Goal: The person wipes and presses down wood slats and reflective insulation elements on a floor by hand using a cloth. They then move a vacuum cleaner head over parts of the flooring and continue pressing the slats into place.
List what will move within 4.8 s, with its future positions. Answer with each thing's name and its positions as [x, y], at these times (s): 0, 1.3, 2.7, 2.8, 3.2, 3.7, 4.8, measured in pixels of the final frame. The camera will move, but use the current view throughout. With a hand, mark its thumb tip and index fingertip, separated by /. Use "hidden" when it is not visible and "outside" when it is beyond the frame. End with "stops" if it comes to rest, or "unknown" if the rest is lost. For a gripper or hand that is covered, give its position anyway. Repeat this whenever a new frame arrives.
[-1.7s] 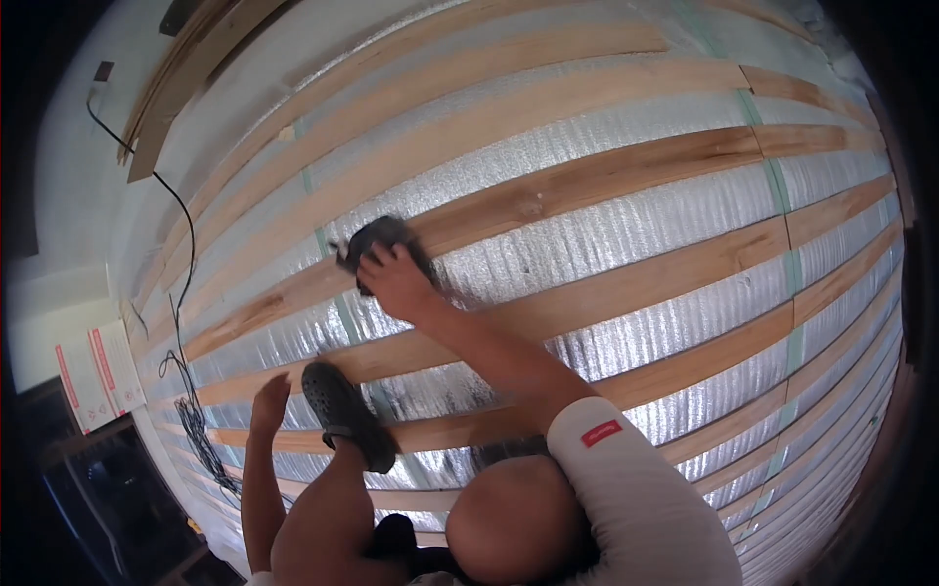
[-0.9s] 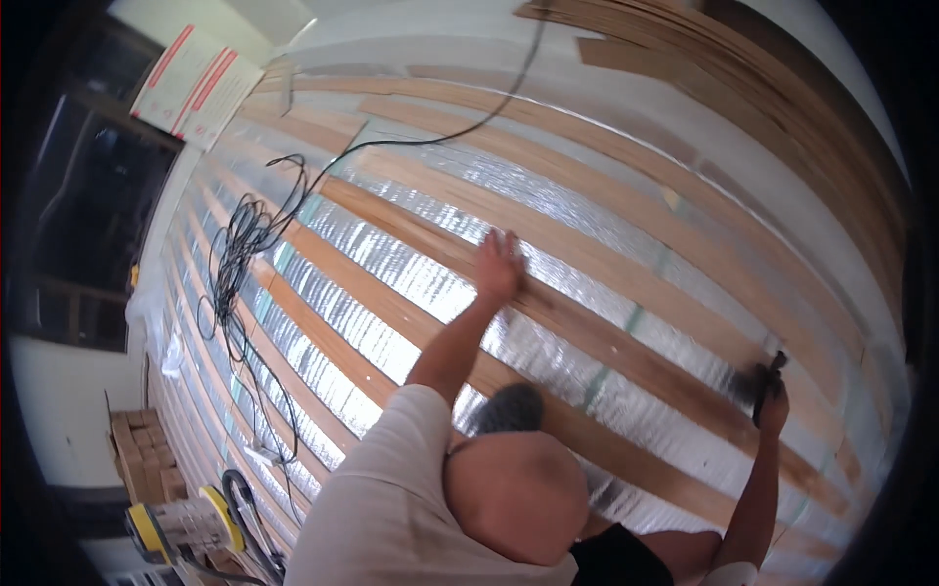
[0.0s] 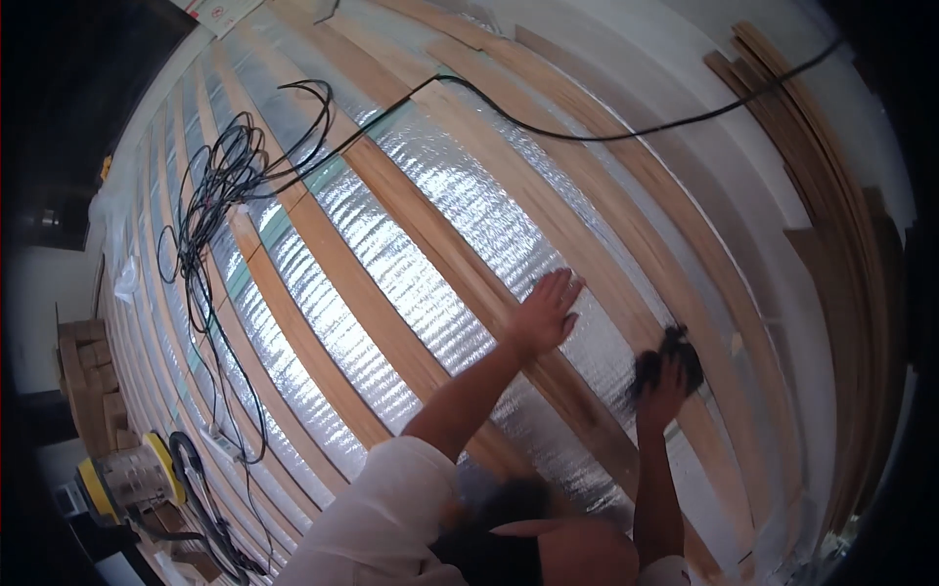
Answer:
dark wiping cloth: [666, 366] [725, 388] [746, 438] [747, 460] [686, 323] [716, 380] [563, 90]
left hand: [575, 316]/[579, 281] [560, 313]/[577, 281] [568, 310]/[581, 284] [562, 314]/[575, 288] [547, 302]/[565, 275] [543, 309]/[564, 284] [557, 337]/[579, 302]
right hand: [649, 384]/[666, 353] [728, 399]/[740, 387] [728, 451]/[741, 436] [734, 465]/[747, 454] [657, 332]/[669, 316] [714, 398]/[723, 384] [538, 91]/[539, 88]

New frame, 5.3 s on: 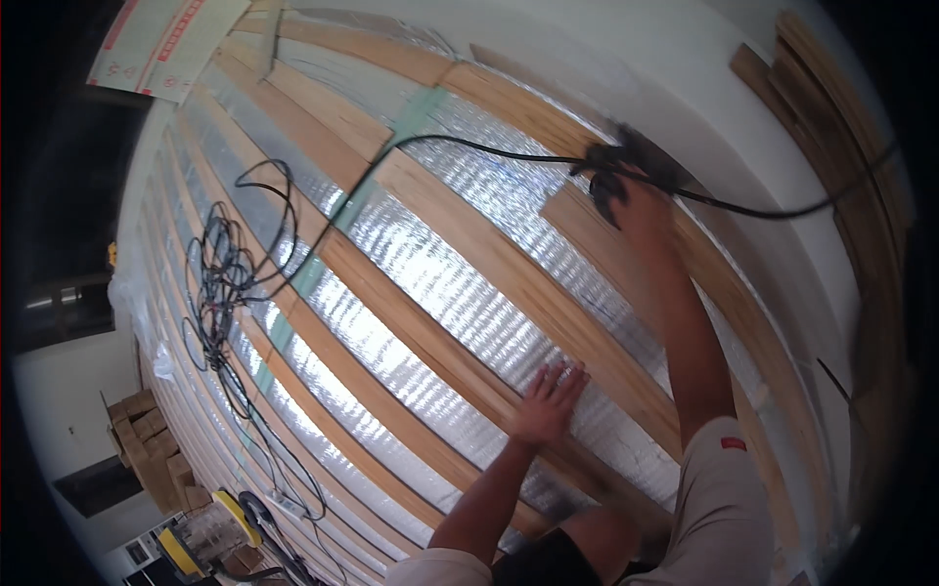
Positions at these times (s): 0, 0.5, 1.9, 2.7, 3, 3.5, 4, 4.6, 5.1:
dark wiping cloth: [624, 170] [805, 409] [644, 444] [657, 537] [645, 539] outside outside outside outside
left hand: [565, 407]/[584, 373] [584, 394]/[603, 367] [575, 374]/[593, 349] [595, 409]/[607, 388] [620, 497]/[638, 489] [615, 470]/[636, 469] [634, 457]/[649, 451] [565, 527]/[576, 518] [378, 578]/[377, 569]
right hand: [615, 195]/[616, 166] [814, 408]/[820, 406] [611, 468]/[618, 456] [635, 535]/[651, 533] [615, 543]/[634, 540] outside outside outside outside

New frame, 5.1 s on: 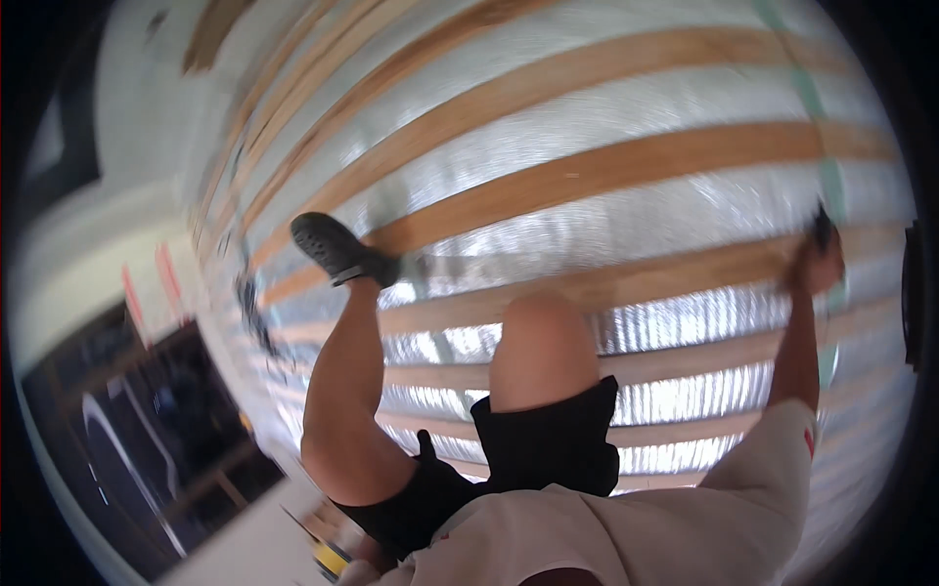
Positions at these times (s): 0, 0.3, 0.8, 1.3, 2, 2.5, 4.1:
dark wiping cloth: [820, 231] [828, 223] [606, 262] [359, 328] [324, 335] [351, 403] [317, 366]
white power strip: hidden [339, 416] [339, 416] [339, 416] [339, 416] [330, 413] [296, 421]
left hand: [381, 417]/[377, 408] [422, 480]/[419, 474] [388, 401]/[378, 394] [373, 416]/[366, 418] [348, 415]/[345, 415] stops
right hand: [820, 234]/[829, 224] [824, 219]/[836, 213] [602, 279]/[595, 252] [380, 333]/[365, 344] [339, 339]/[327, 343] [352, 400]/[350, 404] [319, 366]/[318, 366]

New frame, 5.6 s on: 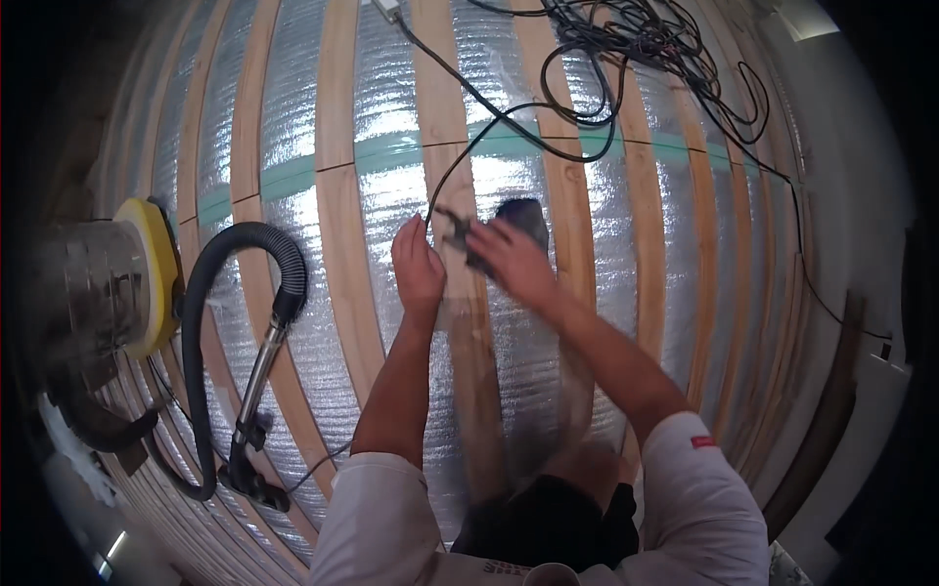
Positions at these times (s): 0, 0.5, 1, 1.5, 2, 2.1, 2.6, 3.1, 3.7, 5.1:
dark wiping cloth: [500, 234] [497, 273] [524, 339] [544, 364] [559, 359] [554, 357] [564, 538] [565, 521] outside outside
left hand: [427, 245]/[425, 220] [423, 243]/[427, 229] [427, 240]/[431, 222] [413, 242]/[408, 217] [445, 415]/[434, 388] [442, 415]/[429, 387] [436, 408]/[426, 380] [432, 367]/[427, 342] [443, 495]/[440, 473] [433, 515]/[442, 493]
right hand: [488, 268]/[473, 244] [475, 309]/[462, 293] [542, 379]/[527, 353] [534, 392]/[543, 372] [539, 384]/[556, 368] [529, 387]/[551, 366] [562, 536]/[569, 536] [542, 523]/[566, 524] [545, 585]/outside outside

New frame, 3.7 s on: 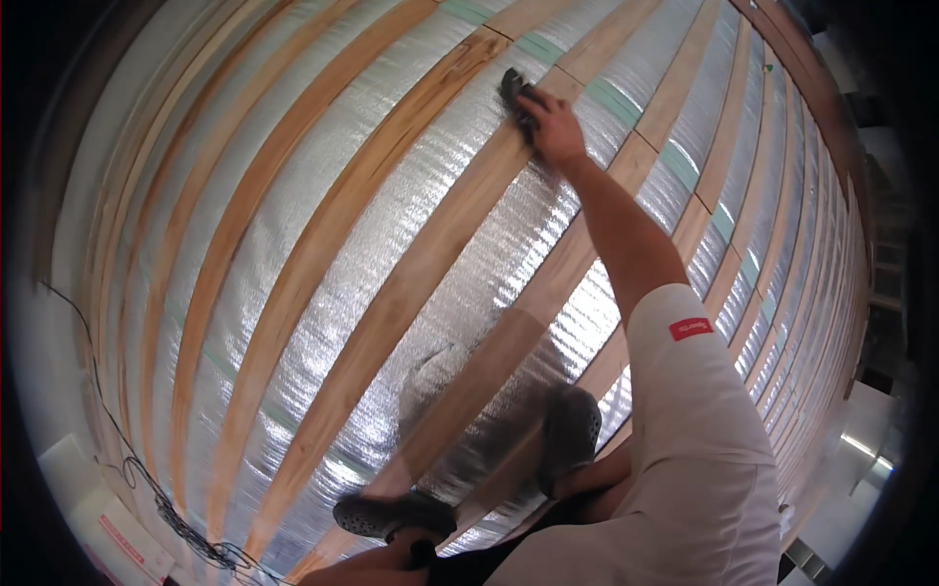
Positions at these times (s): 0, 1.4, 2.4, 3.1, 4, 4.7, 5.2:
dark wiping cloth: [521, 103] [613, 164] [515, 319] [494, 334] [370, 505] [368, 509] [364, 502]
vacuum wand with floor head and hose: outside outside outside outside outside [464, 585] outside
left hand: [413, 521]/[405, 518] [445, 511]/[425, 502] [516, 582]/[507, 581] [444, 553]/[429, 563] outside outside outside
right hand: [533, 126]/[519, 97] [616, 178]/[608, 165] [543, 323]/[518, 324] [511, 337]/[485, 326] [374, 493]/[365, 510] [370, 500]/[360, 514] [370, 492]/[357, 508]

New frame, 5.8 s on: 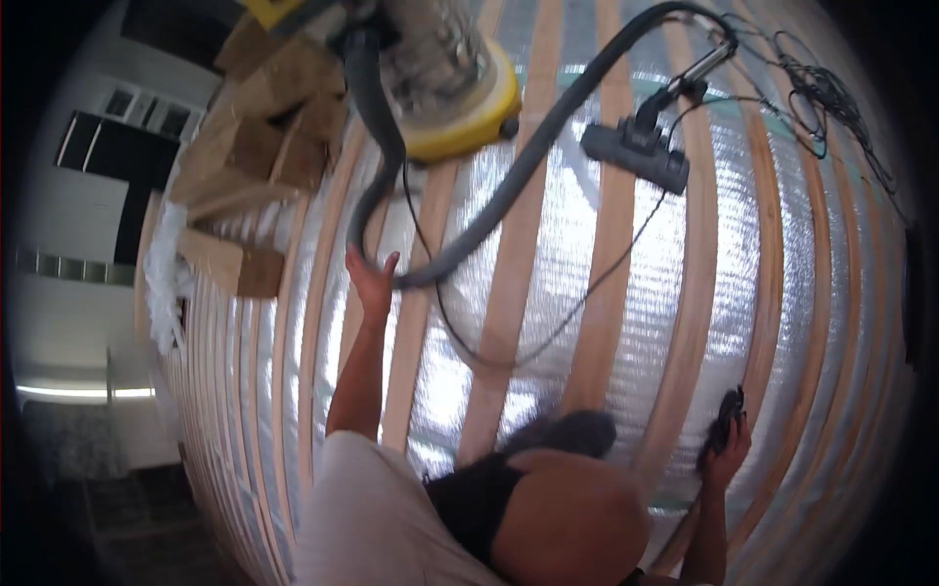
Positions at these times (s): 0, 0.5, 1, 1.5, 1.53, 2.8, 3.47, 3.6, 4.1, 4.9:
dark wiping cloth: [725, 425] [724, 423] [725, 428] [724, 422] [724, 423] [690, 92] [702, 295] [740, 234] [770, 279] [734, 434]
yellow and steel vacuum canister: [418, 70] [406, 17] outside outside outside outside outside outside outside hidden
left hand: [397, 255]/[352, 244] [420, 78]/[405, 72] [501, 151]/[488, 127] [546, 245]/[550, 216] [552, 240]/[553, 209] [576, 151]/[550, 125] [568, 156]/[550, 133] [562, 151]/[545, 130] [547, 141]/[533, 124] [561, 141]/[556, 124]
right hand: [719, 444]/[735, 419] [715, 449]/[734, 426] [718, 450]/[734, 426] [719, 441]/[736, 418] [719, 442]/[737, 421] [680, 116]/[679, 91] [694, 326]/[703, 288] [742, 254]/[753, 223] [741, 293]/[766, 273] [702, 439]/[734, 431]

